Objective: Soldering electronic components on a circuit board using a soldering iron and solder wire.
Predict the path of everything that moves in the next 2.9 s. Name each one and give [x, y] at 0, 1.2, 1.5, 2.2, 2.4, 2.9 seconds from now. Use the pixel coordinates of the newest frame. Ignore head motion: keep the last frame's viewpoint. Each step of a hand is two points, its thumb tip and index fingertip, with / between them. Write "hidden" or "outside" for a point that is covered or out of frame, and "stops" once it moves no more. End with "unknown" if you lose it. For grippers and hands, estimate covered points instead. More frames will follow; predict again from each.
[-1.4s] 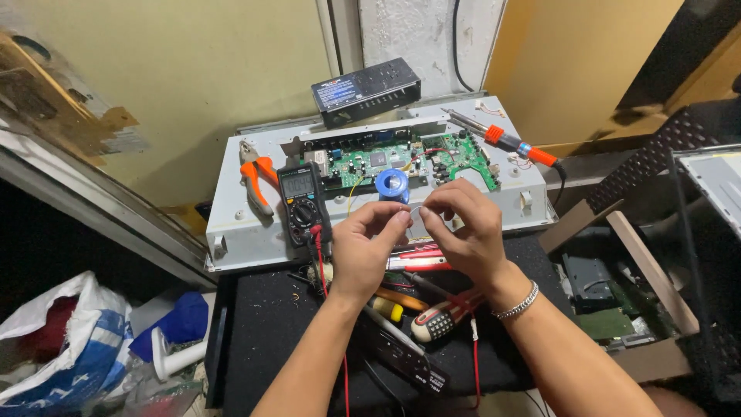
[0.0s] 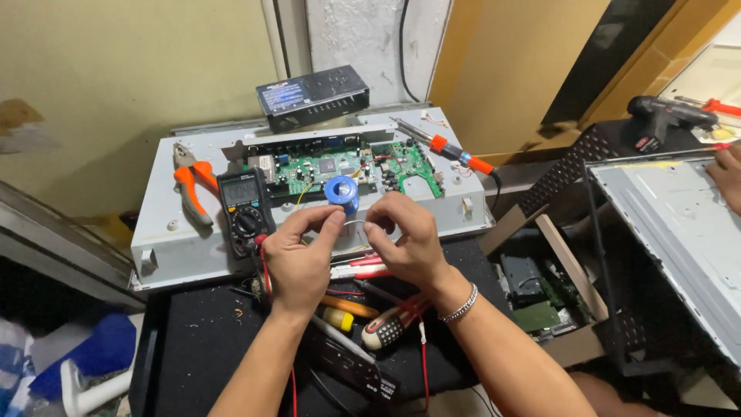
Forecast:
thin silver solder wire: [355, 221] [357, 211] [360, 214] [344, 213] [344, 212] [323, 205]
left hand: [341, 211]/[340, 206] [342, 213]/[344, 204] [342, 213]/[345, 204] [340, 222]/[339, 210] [336, 219]/[335, 209] [315, 208]/[318, 202]
right hand: [363, 219]/[367, 225] [369, 212]/[371, 215] [374, 213]/[378, 215] [513, 165]/[482, 172] [514, 163]/[475, 170] [483, 145]/[472, 152]

